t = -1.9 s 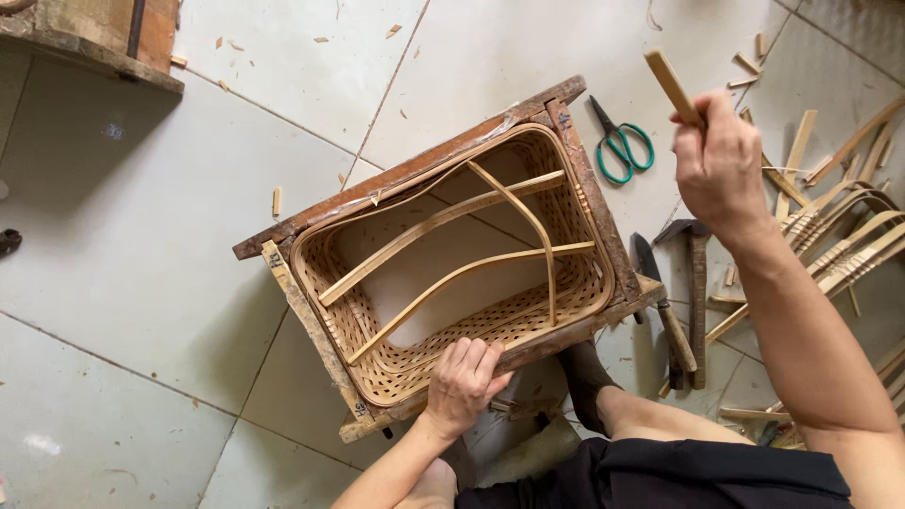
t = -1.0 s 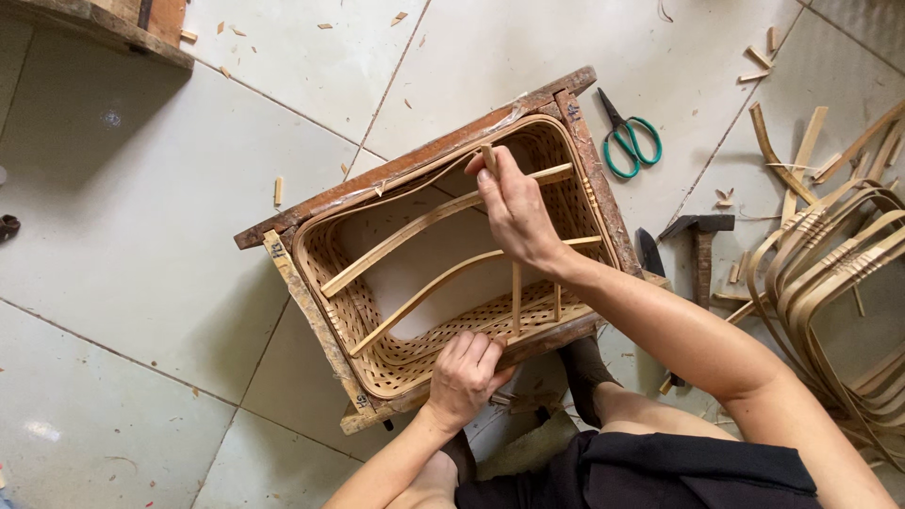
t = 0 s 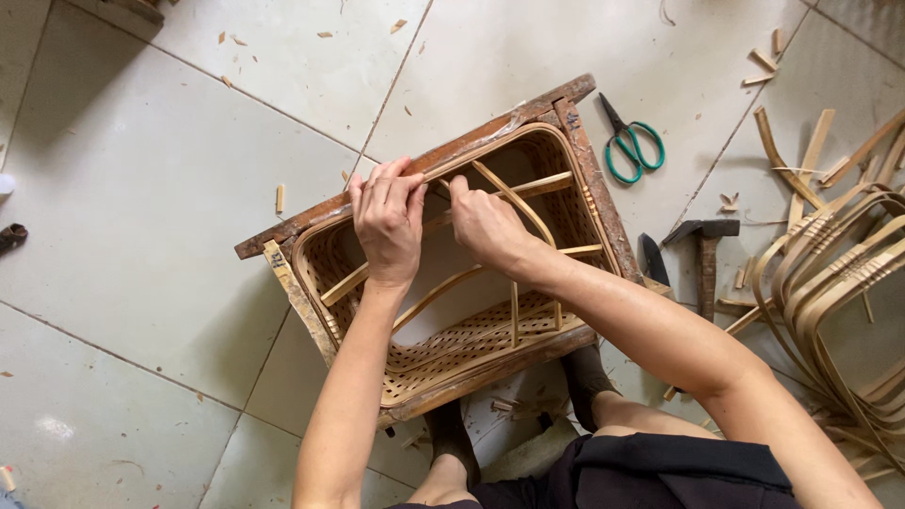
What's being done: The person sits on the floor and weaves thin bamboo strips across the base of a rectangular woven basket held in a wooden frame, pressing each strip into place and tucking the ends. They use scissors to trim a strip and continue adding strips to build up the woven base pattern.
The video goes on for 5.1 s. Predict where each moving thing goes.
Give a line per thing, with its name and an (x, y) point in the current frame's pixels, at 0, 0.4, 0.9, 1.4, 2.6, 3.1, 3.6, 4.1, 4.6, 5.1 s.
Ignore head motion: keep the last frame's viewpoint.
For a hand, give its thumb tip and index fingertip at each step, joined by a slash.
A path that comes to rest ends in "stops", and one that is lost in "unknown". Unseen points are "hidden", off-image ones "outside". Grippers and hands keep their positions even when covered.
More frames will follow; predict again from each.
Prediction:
thin bamboo strip: (513, 290) (515, 289) (500, 248) stops
thin bamboo strip: hidden hidden hidden (701, 42) (486, 298) (463, 256) stops
thin bamboo strip: hidden hidden hidden hidden hidden hidden (638, 182) (435, 303) (448, 295) (427, 262)
left hand: (421, 183)/(417, 178) (424, 183)/(422, 178) (384, 206)/(383, 196) (392, 198)/(389, 189) (396, 193)/(392, 186) (338, 229)/(336, 216) (353, 212)/(348, 206) (364, 204)/(357, 197) (363, 203)/(358, 195) (313, 245)/(270, 219)
right hand: (466, 206)/(468, 203) (464, 200)/(465, 195) (613, 221)/(625, 215) (710, 62)/(714, 54) (431, 211)/(433, 204) (727, 93)/(782, 45) (730, 9)/(694, 47) (398, 208)/(402, 209) (408, 218)/(414, 217) (532, 233)/(506, 197)

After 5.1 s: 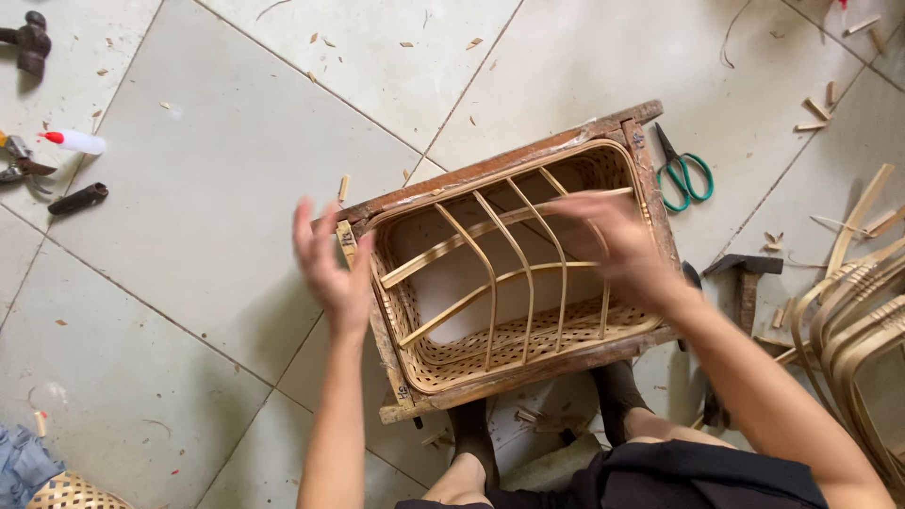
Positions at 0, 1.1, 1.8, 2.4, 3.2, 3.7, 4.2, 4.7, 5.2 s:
woven basket in wooden frame: (506, 266) (517, 244) (514, 252) (511, 262) (506, 263) (508, 265) (501, 261) (497, 259) (508, 254)
hammer with wooden handle: (745, 304) (494, 204) (431, 199) (618, 148) (528, 170) (675, 167) (720, 235) (711, 337) (620, 353)
left hand: (372, 239)/(340, 210) (417, 338)/(388, 308) (418, 341)/(386, 312) (409, 351)/(393, 325) (404, 353)/(387, 325) (404, 356)/(387, 331) (401, 351)/(378, 325) (401, 344)/(374, 320) (405, 344)/(386, 318)
right hand: (584, 251)/(565, 214) (550, 242)/(529, 195) (487, 217)/(454, 181) (641, 194)/(643, 142) (575, 206)/(551, 163) (671, 211)/(684, 164) (710, 274)/(733, 234) (726, 371)/(729, 334) (676, 378)/(640, 345)

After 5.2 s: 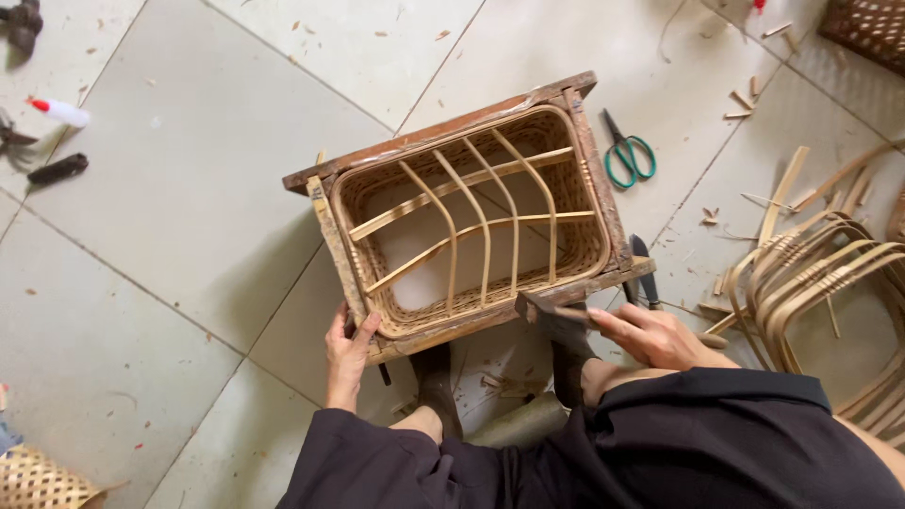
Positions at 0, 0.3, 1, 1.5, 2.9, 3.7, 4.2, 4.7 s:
woven basket in wooden frame: (470, 223) (476, 219) (488, 214) (475, 215) (245, 24) outside stops
woven basket in wooden frame: hidden hidden hidden hidden outside outside (582, 31) (520, 88)
hammer with wooden handle: (573, 315) (512, 332) (405, 302) (399, 217) outside outside (661, 230) (654, 257)
left hand: (375, 316)/(358, 296) (348, 307)/(359, 295) (333, 306)/(362, 285) (426, 312)/(399, 278) (356, 187)/(365, 163) (433, 202)/(448, 190) (477, 171)/(487, 127) (473, 226)/(465, 188)
right hand: (624, 339)/(590, 306) (574, 331)/(528, 311) (466, 296)/(419, 281) (451, 233)/(412, 202) (643, 77)/(640, 95) (610, 17)/(616, 27) (616, 292)/(620, 290) (629, 320)/(634, 315)

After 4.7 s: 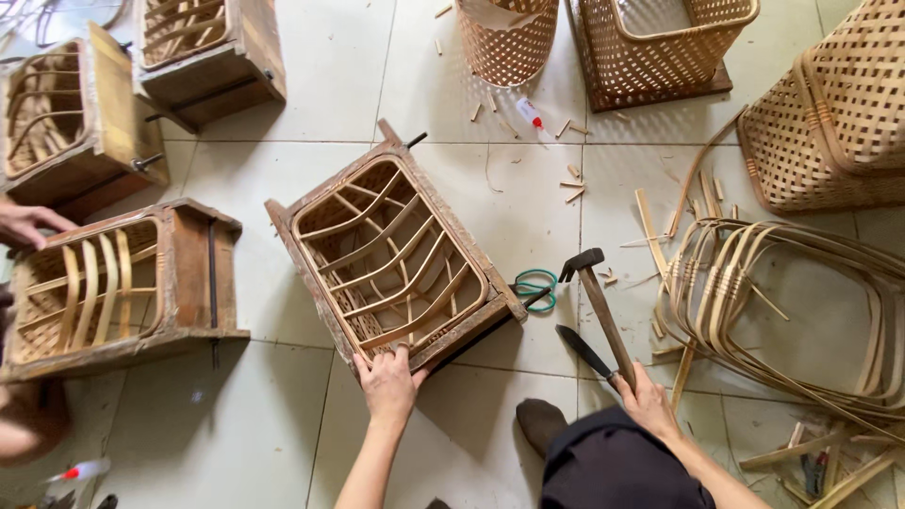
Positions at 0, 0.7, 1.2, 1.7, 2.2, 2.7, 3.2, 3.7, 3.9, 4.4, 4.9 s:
woven basket in wooden frame: (393, 262) (386, 297) (392, 284) (418, 321) (431, 363) (440, 359) (444, 375) (447, 371) (442, 371) (446, 371) (456, 357)
hammer with wooden handle: (601, 308) (529, 267) (658, 286) hidden hidden hidden hidden hidden hidden hidden hidden
bunch of bamboo strips: (407, 290) (407, 290) (407, 290) (407, 290) (474, 388) (495, 364) (470, 342) (466, 357) (445, 333) (431, 302) (517, 239)
left hand: (426, 374)/(402, 347) (438, 391)/(407, 370) (449, 366)/(422, 350) (483, 425)/(458, 402) (453, 475)/(395, 464) (475, 479)/(411, 464) (437, 450)/(382, 448) (411, 425)/(376, 428) (399, 422)/(365, 424) (398, 424)/(366, 427) (396, 413)/(366, 415)
right hand: (618, 377)/(621, 368) (555, 314)/(563, 303) (693, 408)/(698, 397) (734, 369)/(734, 362) (426, 474)/(427, 451) (412, 436)/(425, 424) (392, 428)/(405, 414) (379, 447)/(394, 433) (365, 413)/(377, 396) (329, 363)/(343, 357) (404, 291)/(416, 293)

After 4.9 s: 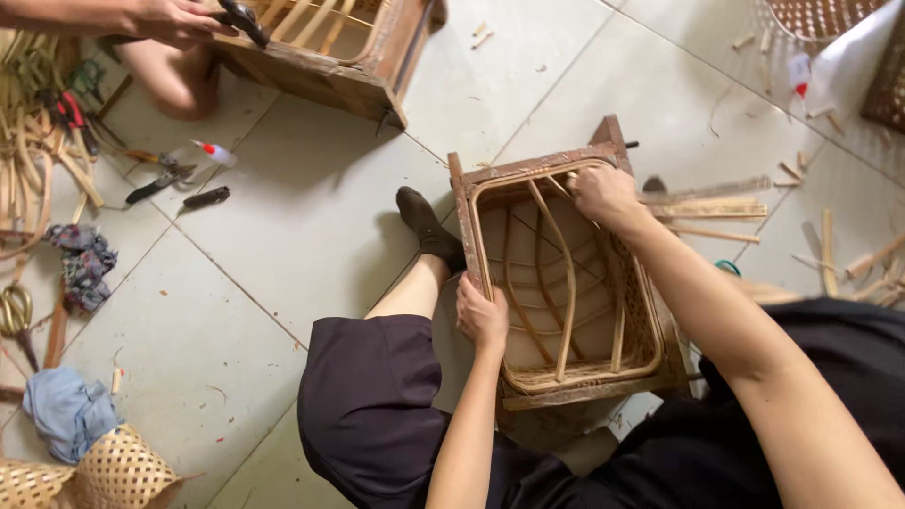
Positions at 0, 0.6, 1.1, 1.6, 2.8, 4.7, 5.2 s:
woven basket in wooden frame: (563, 276) (567, 245) (563, 250) (550, 241) (591, 270) (563, 286) (565, 285)
bunch of bamboo strips: (703, 208) (559, 170) (545, 177) hidden (280, 340) (178, 213) (178, 213)
long bamboo strip: (540, 269) (540, 269) (540, 269) (540, 269) (540, 269) (537, 262) (739, 226)
left hand: (493, 287)/(465, 273) (500, 267)/(473, 253) (500, 263)/(472, 250) (501, 248)/(477, 243) (297, 313)/(304, 317) (500, 265)/(472, 239) (500, 263)/(468, 240)
right hand: (570, 189)/(577, 198) (559, 188)/(573, 189) (552, 195)/(562, 197) unknown

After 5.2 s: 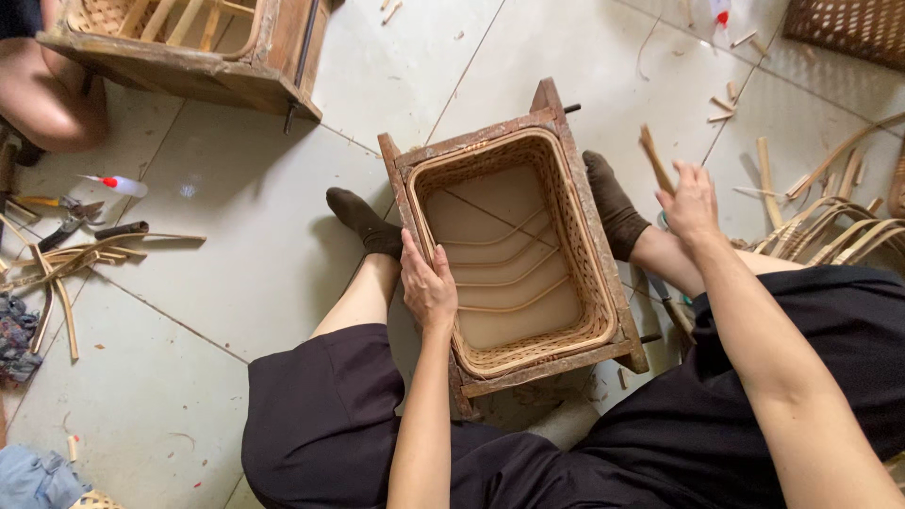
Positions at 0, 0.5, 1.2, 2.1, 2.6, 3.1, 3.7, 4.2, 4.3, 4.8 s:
woven basket in wooden frame: (509, 254) (508, 251) (507, 253) (503, 266) (496, 268) stops
long bamboo strip: (659, 167) (663, 197) stops
short bent bamboo strips: (520, 305) (520, 305) (483, 311) (482, 323) (481, 325) (481, 326) (484, 321) (486, 300) (480, 305) (478, 326)
left hand: (438, 248)/(402, 230) (438, 251)/(401, 232) (439, 250)/(402, 230) (437, 282)/(397, 256) (430, 284)/(393, 260) (439, 283)/(401, 251) (428, 275)/(393, 250) stops
right hand: (658, 182)/(674, 152) (541, 195)/(488, 212) (490, 318)/(496, 303) (496, 322)/(496, 317) (493, 328)/(496, 325) (494, 333)/(492, 323) (492, 339)/(497, 335) (484, 296)/(489, 290) (482, 304)/(487, 298) (495, 320)/(500, 311)

